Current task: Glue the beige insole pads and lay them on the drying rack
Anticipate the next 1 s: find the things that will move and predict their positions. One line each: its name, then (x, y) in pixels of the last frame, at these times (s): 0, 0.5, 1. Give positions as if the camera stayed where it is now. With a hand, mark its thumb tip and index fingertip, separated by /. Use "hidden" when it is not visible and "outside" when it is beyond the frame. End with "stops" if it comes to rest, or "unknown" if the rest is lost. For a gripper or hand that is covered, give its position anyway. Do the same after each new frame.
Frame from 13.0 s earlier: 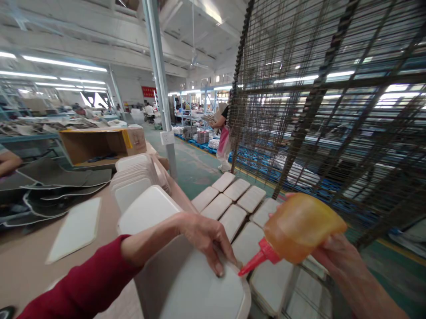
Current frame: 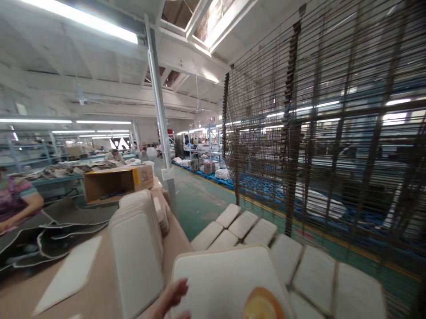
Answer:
beige rounded insole pad: (228, 285) (205, 279) (177, 281)
left hand: (189, 276)/(185, 255) (206, 265)/(212, 250) (174, 266)/(190, 254)

